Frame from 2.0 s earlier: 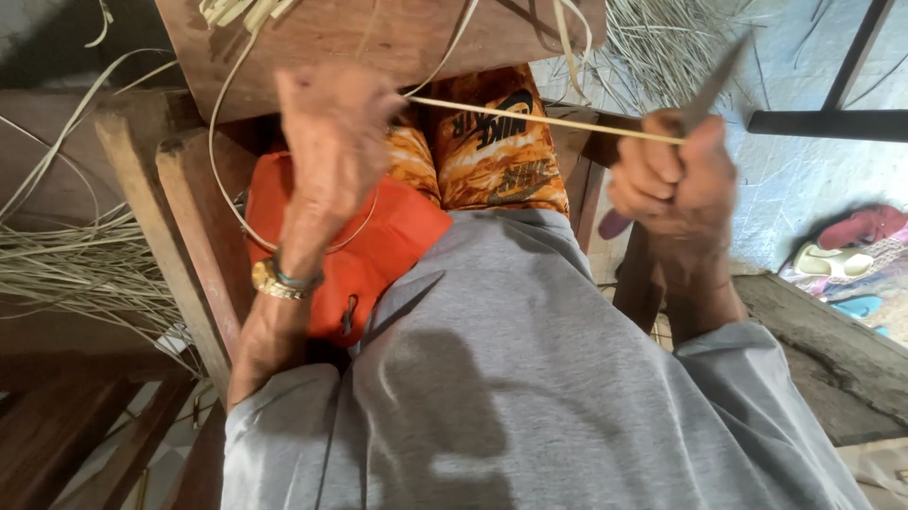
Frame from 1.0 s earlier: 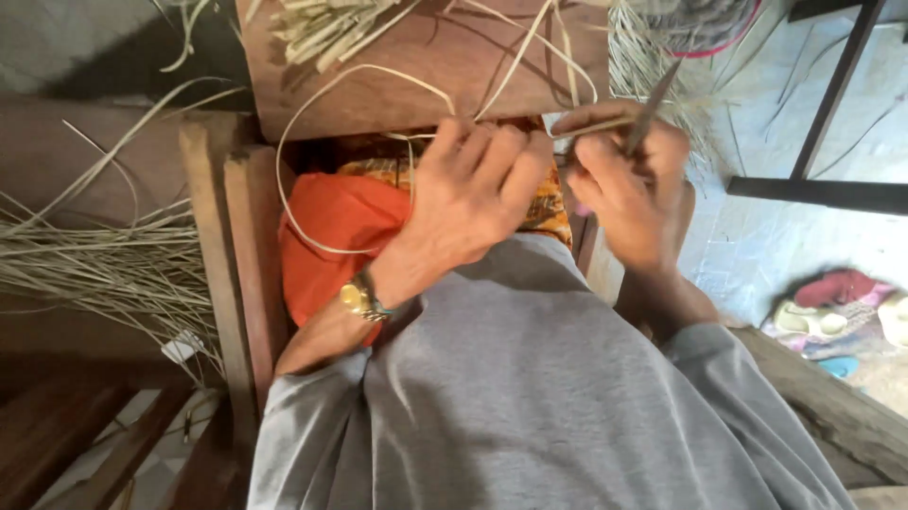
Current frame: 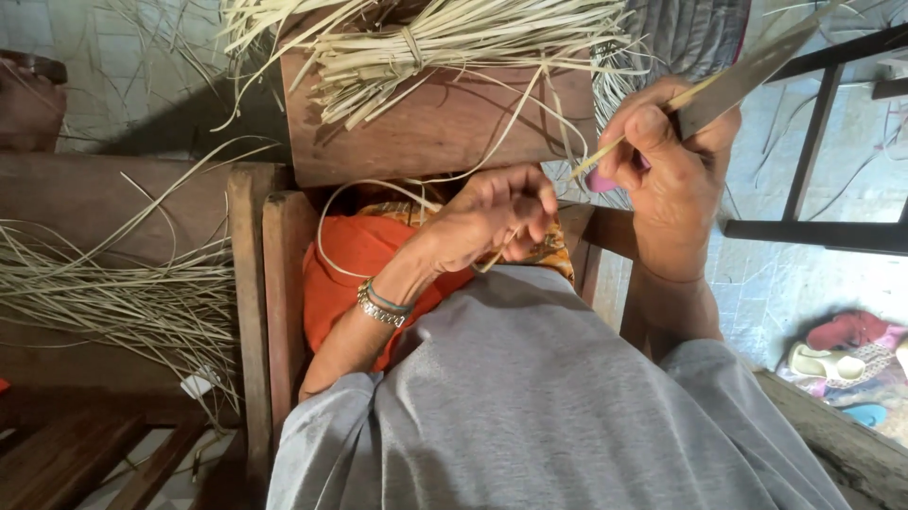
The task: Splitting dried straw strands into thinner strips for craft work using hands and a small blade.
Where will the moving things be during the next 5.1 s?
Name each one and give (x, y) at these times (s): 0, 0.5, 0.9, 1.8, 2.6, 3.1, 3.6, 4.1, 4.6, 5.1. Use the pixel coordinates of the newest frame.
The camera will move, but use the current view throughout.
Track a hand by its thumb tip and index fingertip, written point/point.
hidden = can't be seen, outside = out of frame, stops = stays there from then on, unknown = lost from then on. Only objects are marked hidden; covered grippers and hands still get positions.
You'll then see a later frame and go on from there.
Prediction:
small knife with purple handle: (702, 108) (590, 151) (563, 160) (605, 178) (620, 198) (628, 232) (621, 192) (618, 201) (622, 200) (624, 211)
long dried straw strand: (596, 156) (521, 113) (525, 119) (541, 154) (552, 155) (551, 157) (565, 158) (554, 162) stops
left hand: (541, 211)/(548, 211) (522, 146)/(535, 135) (527, 139)/(529, 124) (529, 131)/(538, 132) (535, 108)/(537, 113) (516, 63)/(525, 76) (562, 145)/(568, 155) (547, 139)/(545, 149) (546, 126)/(540, 139) (536, 106)/(536, 113)
right hand: (632, 106)/(610, 137) (555, 135)/(552, 122) (541, 149)/(535, 146) (554, 176)/(553, 191) (569, 193)/(567, 208) (578, 223)/(578, 248) (573, 194)/(572, 212) (568, 199)/(576, 215) (569, 202)/(575, 220) (572, 212)/(574, 230)

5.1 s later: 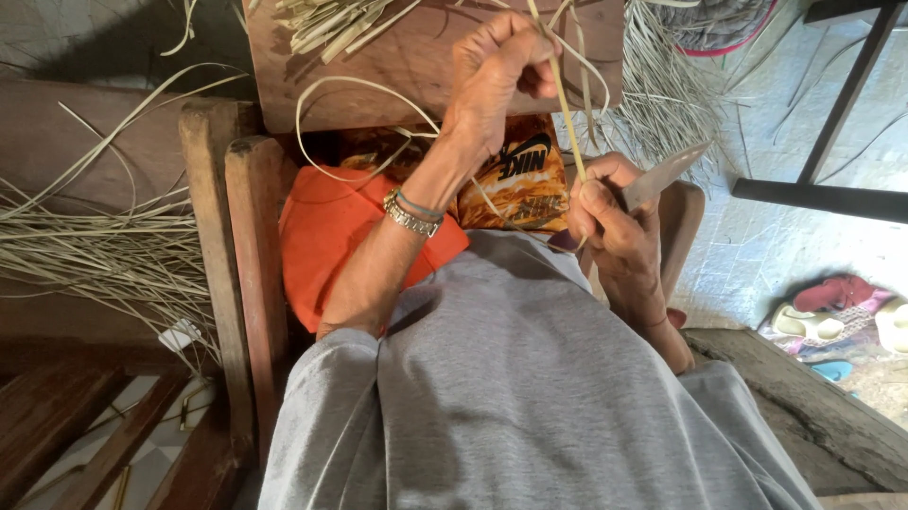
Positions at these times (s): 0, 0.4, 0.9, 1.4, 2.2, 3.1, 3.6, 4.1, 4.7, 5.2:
small knife with purple handle: (645, 187) (647, 223) (663, 251) (679, 188) (523, 131) (520, 160) (519, 178) (718, 97) (463, 162) (485, 195)
long dried straw strand: (567, 119) (557, 118) (546, 102) (525, 196) (478, 153) (470, 163) (465, 169) (456, 133) (491, 144) (483, 167)
left hand: (550, 46)/(550, 56) outside/(522, 8) unknown
right hand: (584, 184)/(584, 205) (589, 215)/(591, 239) (613, 260)/(603, 258) (643, 169)/(640, 177) (507, 66)/(501, 83) unknown

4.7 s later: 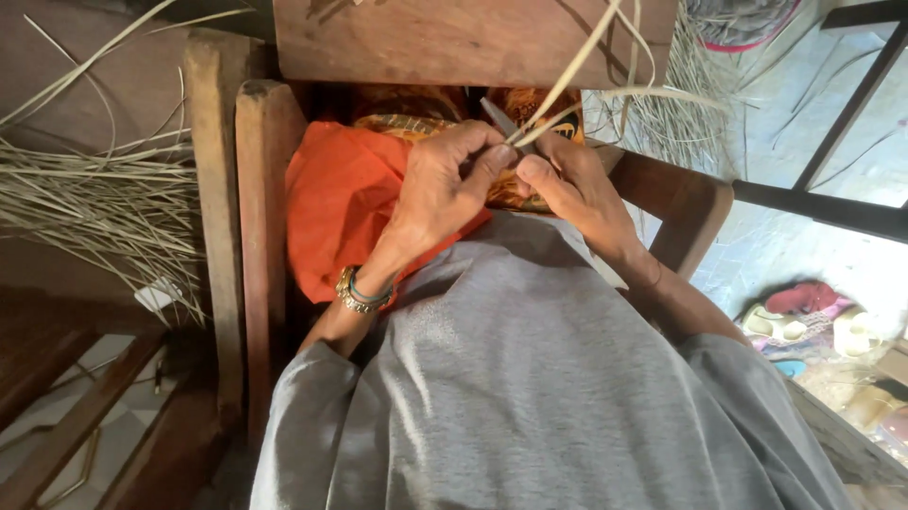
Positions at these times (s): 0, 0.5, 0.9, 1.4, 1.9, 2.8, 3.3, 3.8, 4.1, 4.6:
small knife with purple handle: (511, 130) (528, 169) (558, 121) (593, 158) (539, 169) (634, 151) (682, 145) (625, 135) (618, 151) (660, 154)
long dried straw strand: (546, 113) (539, 138) (552, 149) (552, 195) (574, 166) (518, 200) (465, 172) (535, 155) (515, 115) (567, 175)
left hand: (507, 144)/(513, 160) (513, 187)/(495, 220) (497, 172)/(494, 190) (508, 197)/(504, 223) (525, 182)/(531, 197) (409, 225)/(408, 236) (227, 192)/(225, 214) unknown
right hand: (520, 156)/(524, 187) (537, 181)/(578, 205) (565, 160)/(572, 173) (575, 187)/(587, 201) (525, 191)/(543, 196) (643, 173)/(611, 216) (704, 152)/(660, 199) (635, 153)/(612, 190) (624, 170)/(601, 207) (680, 166)/(638, 215)

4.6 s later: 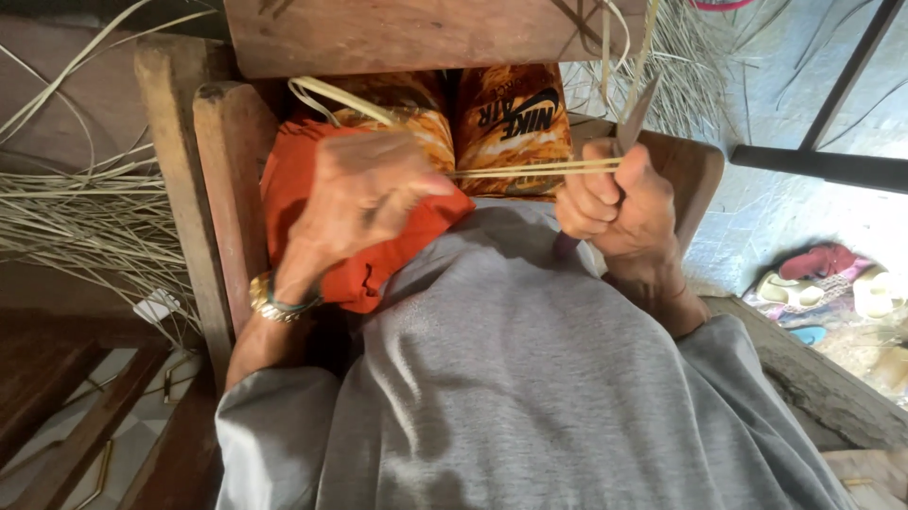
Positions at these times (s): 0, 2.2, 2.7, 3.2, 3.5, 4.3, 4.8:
small knife with purple handle: (626, 139) (604, 143) (585, 150) (634, 135) (607, 123) (607, 129) (621, 116)
long dried straw strand: (528, 170) (651, 82) (564, 80) (522, 162) (511, 144) (530, 163) (486, 147)
left hand: (431, 187)/(439, 199) (440, 168)/(497, 128) (520, 179)/(517, 203) (417, 172)/(405, 198) (453, 143)/(440, 112) (457, 176)/(451, 201) (365, 150)/(364, 163)
right hand: (645, 150)/(610, 203) (616, 119)/(600, 166) (589, 182)/(573, 211) (650, 133)/(621, 186) (614, 129)/(593, 172) (614, 141)/(604, 191) (629, 125)/(615, 177)

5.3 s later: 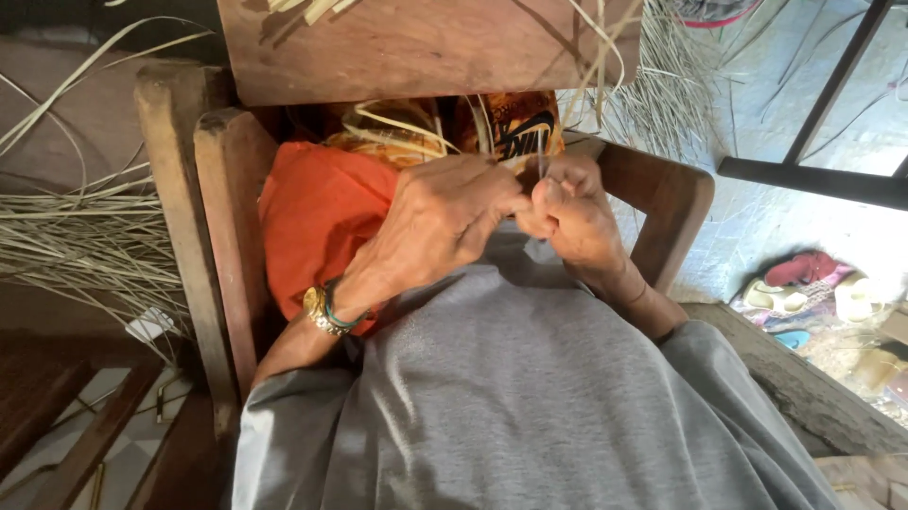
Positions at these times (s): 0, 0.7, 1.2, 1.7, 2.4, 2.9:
small knife with purple handle: (542, 164) (618, 125) (672, 97) (829, 120) (505, 158) (484, 175)
long dried straw strand: (440, 139) (497, 174) (506, 151) (480, 122) (511, 126) (492, 123)
left hand: (514, 194)/(506, 212) (378, 195)/(373, 220) (357, 191)/(349, 214) (415, 175)/(423, 175) (467, 172)/(475, 168) (462, 136)/(472, 142)
right hand: (533, 185)/(558, 220) (628, 134)/(613, 188) (694, 94)/(673, 159) outside/(856, 4) (500, 169)/(517, 205) (482, 195)/(513, 233)

